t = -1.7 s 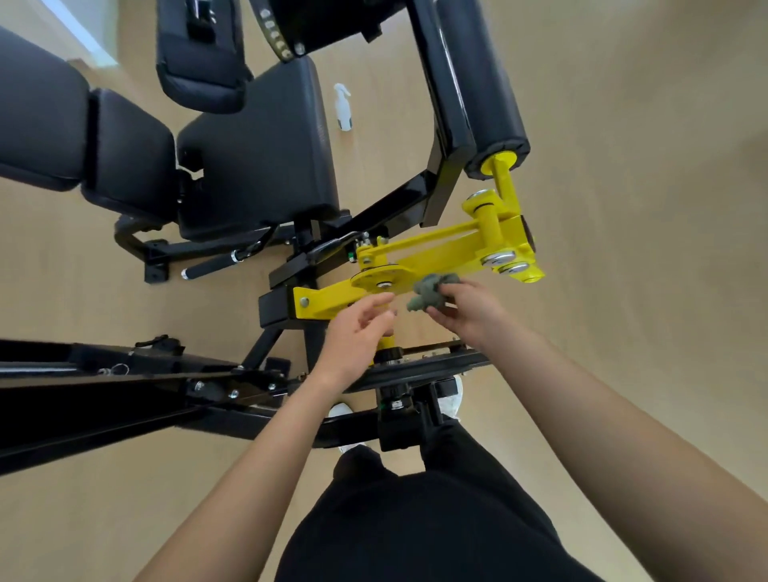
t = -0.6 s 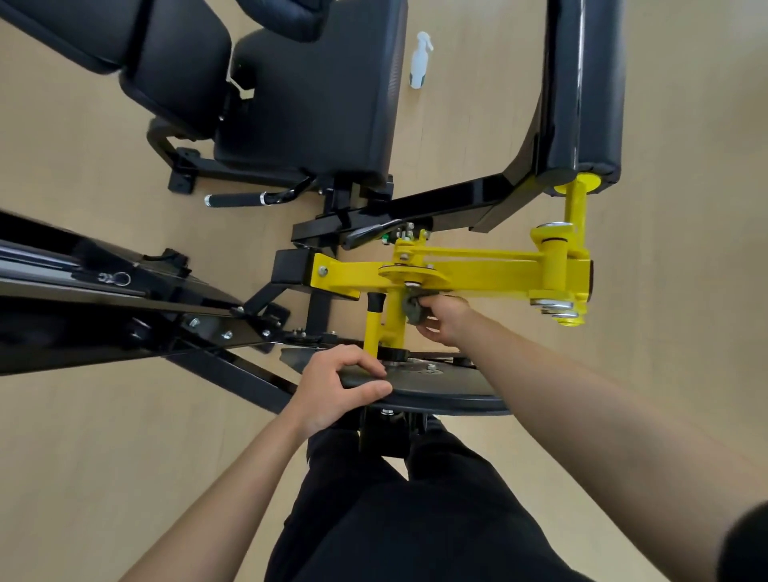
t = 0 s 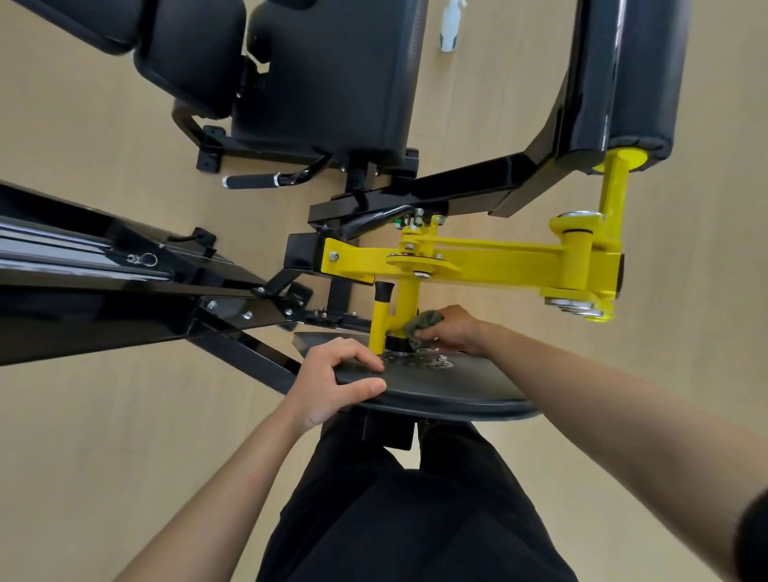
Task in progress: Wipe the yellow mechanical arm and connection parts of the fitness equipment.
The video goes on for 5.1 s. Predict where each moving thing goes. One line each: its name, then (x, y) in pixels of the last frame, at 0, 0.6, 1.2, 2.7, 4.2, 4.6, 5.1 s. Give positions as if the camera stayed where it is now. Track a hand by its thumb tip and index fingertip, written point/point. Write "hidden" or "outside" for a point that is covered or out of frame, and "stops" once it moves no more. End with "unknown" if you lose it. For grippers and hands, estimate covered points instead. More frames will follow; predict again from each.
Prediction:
gray-green cleaning cloth: (421, 324) (418, 318) (498, 295) (476, 289) (439, 316) (447, 329) (429, 339)
left hand: (382, 379)/(381, 368) (383, 377)/(382, 365) (380, 381)/(382, 371) (382, 387)/(380, 372) (377, 388)/(368, 374) (381, 392)/(380, 379) (466, 397)/(396, 365)
right hand: (416, 336)/(421, 330) (414, 324)/(419, 317) (506, 285)/(493, 289) (472, 286)/(470, 287) (443, 325)/(437, 322) (457, 343)/(450, 347) (441, 350)/(429, 338)

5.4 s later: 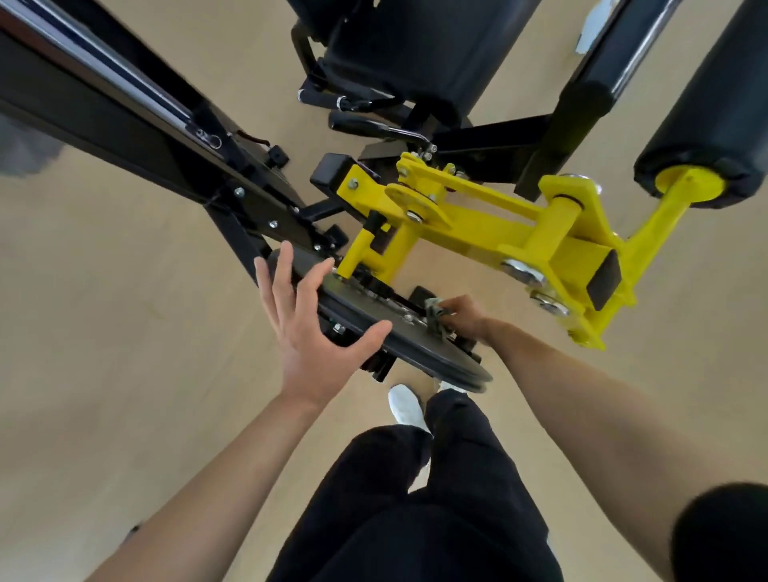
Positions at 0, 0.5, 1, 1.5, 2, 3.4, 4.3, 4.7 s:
gray-green cleaning cloth: (436, 313) (411, 298) (432, 306) (442, 313) (470, 326) (476, 342) (456, 320) (518, 443)
left hand: (385, 318)/(335, 267) (438, 373)/(359, 336) (470, 370)/(439, 355) (472, 372)/(442, 358) (477, 373)/(444, 358) (474, 375)/(447, 363) (475, 395)/(462, 375) (567, 499)/(506, 468)
right hand: (442, 320)/(440, 315) (425, 312)/(418, 301) (432, 317)/(425, 311) (445, 332)/(436, 315) (476, 328)/(471, 331) (479, 359)/(474, 355) (456, 331)/(452, 326) (524, 444)/(510, 456)

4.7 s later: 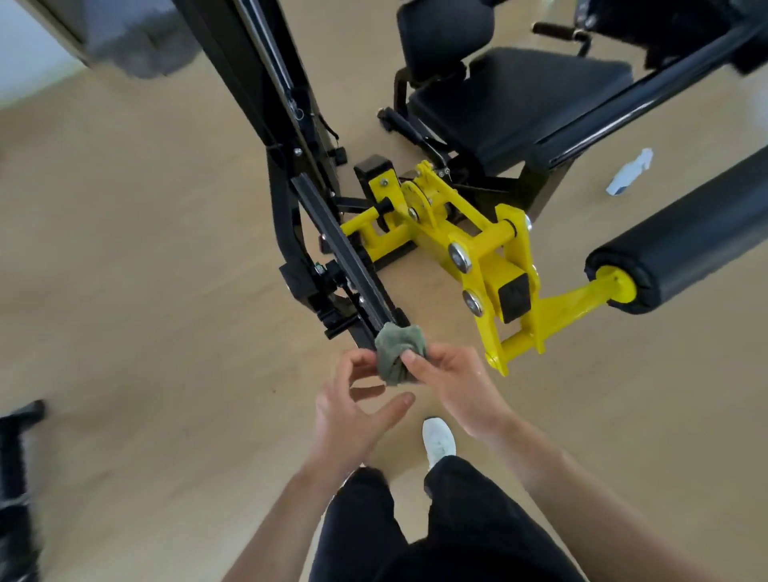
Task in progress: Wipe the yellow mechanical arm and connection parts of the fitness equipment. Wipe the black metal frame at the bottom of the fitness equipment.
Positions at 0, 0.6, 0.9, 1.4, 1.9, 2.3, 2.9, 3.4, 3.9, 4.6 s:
gray-green cleaning cloth: (400, 352) (273, 377) (221, 357) (278, 279) (311, 268) (308, 272) (246, 279) (308, 272) (288, 302) (338, 314)
left hand: (412, 394)/(383, 360) (260, 388)/(253, 393) (191, 372)/(193, 362) (252, 246)/(259, 244) (294, 271)/(310, 254) (272, 281)/(299, 272) (233, 264)/(243, 269) (274, 271)/(299, 265) (251, 315)/(262, 321) (281, 272)/(303, 273)
right hand: (403, 353)/(390, 358) (298, 367)/(318, 385) (263, 336)/(271, 356) (324, 297)/(330, 303) (298, 281)/(324, 269) (280, 305)/(306, 283) (232, 306)/(238, 294) (283, 292)/(311, 284) (268, 320)/(274, 316) (322, 316)/(332, 307)

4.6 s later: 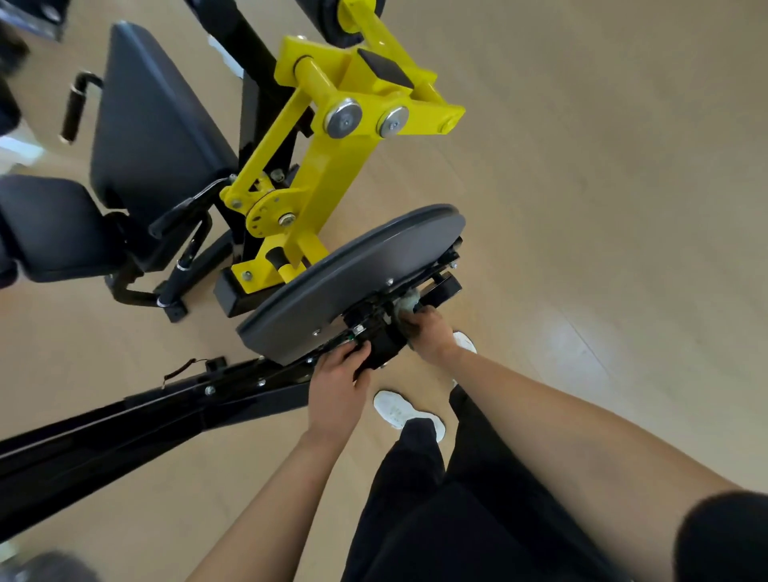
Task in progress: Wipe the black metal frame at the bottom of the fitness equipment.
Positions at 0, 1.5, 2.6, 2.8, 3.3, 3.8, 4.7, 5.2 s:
gray-green cleaning cloth: (407, 311) (418, 294) (405, 327) (404, 332) (337, 406) (334, 403) (347, 377) (318, 392)
left hand: (364, 376)/(364, 348) (366, 375)/(366, 350) (369, 374)/(366, 347) (368, 372)/(366, 346) (328, 412)/(331, 390) (317, 402)/(322, 393) (335, 361)/(342, 351) (282, 382)/(291, 374)
right hand: (411, 329)/(399, 320) (423, 296)/(411, 283) (413, 337)/(398, 325) (406, 342)/(394, 322) (335, 421)/(332, 402) (355, 409)/(359, 404) (359, 385)/(362, 382) (350, 409)/(350, 408)

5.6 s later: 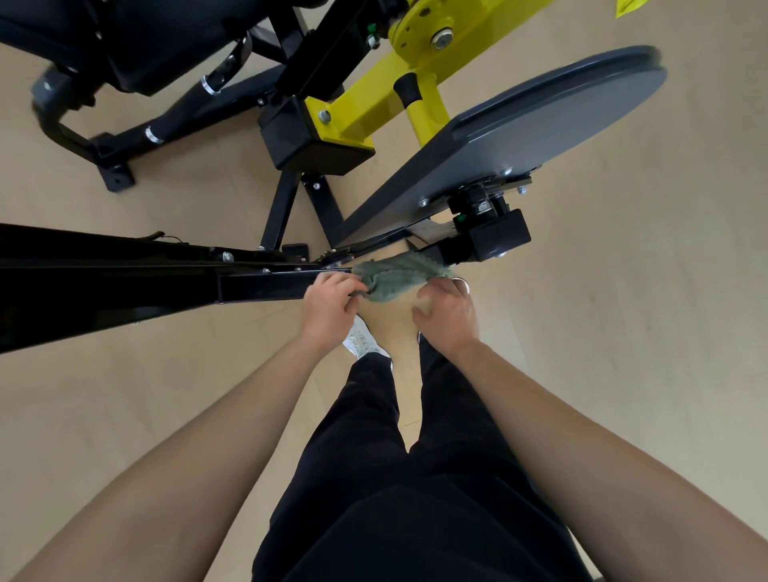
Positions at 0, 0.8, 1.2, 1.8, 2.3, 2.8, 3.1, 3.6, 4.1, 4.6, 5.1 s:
gray-green cleaning cloth: (398, 274) (370, 279) (378, 277) (372, 282) (346, 277) (407, 264) (420, 264) (433, 259) (374, 278) (324, 284) (288, 287)
left hand: (357, 295)/(364, 291) (348, 298)/(352, 286) (362, 280)/(358, 274) (344, 316)/(341, 307) (335, 298)/(320, 283) (387, 283)/(389, 263) (407, 267)/(413, 246) (441, 255)/(447, 236) (350, 279)/(358, 260) (320, 313)/(317, 313) (295, 291)/(298, 291)
right hand: (421, 310)/(422, 298) (400, 276)/(397, 278) (397, 269)/(399, 266) (413, 305)/(407, 306) (366, 292)/(357, 264) (428, 300)/(427, 267) (419, 271)/(417, 277) (441, 266)/(445, 265) (376, 284)/(371, 289) (361, 283)/(358, 282) (311, 279)/(293, 265)

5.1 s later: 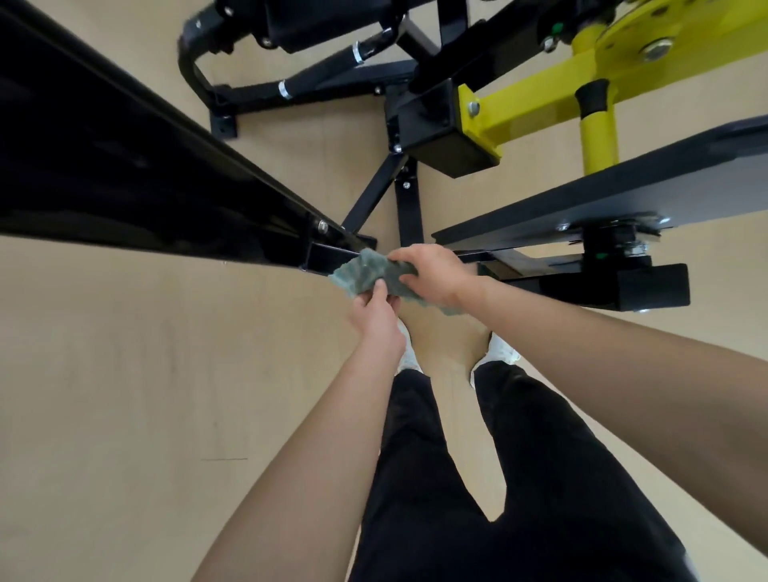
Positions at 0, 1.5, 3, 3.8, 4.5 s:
gray-green cleaning cloth: (377, 275) (481, 295) (433, 306) (562, 326) (545, 303)
left hand: (383, 282)/(385, 282) (474, 309)/(471, 313) (428, 308)/(431, 298) (553, 331)/(547, 324) (530, 301)/(530, 303)
right hand: (404, 274)/(389, 254) (523, 336)/(522, 295) (464, 314)/(463, 300) (602, 322)/(606, 320) (555, 298)/(567, 302)

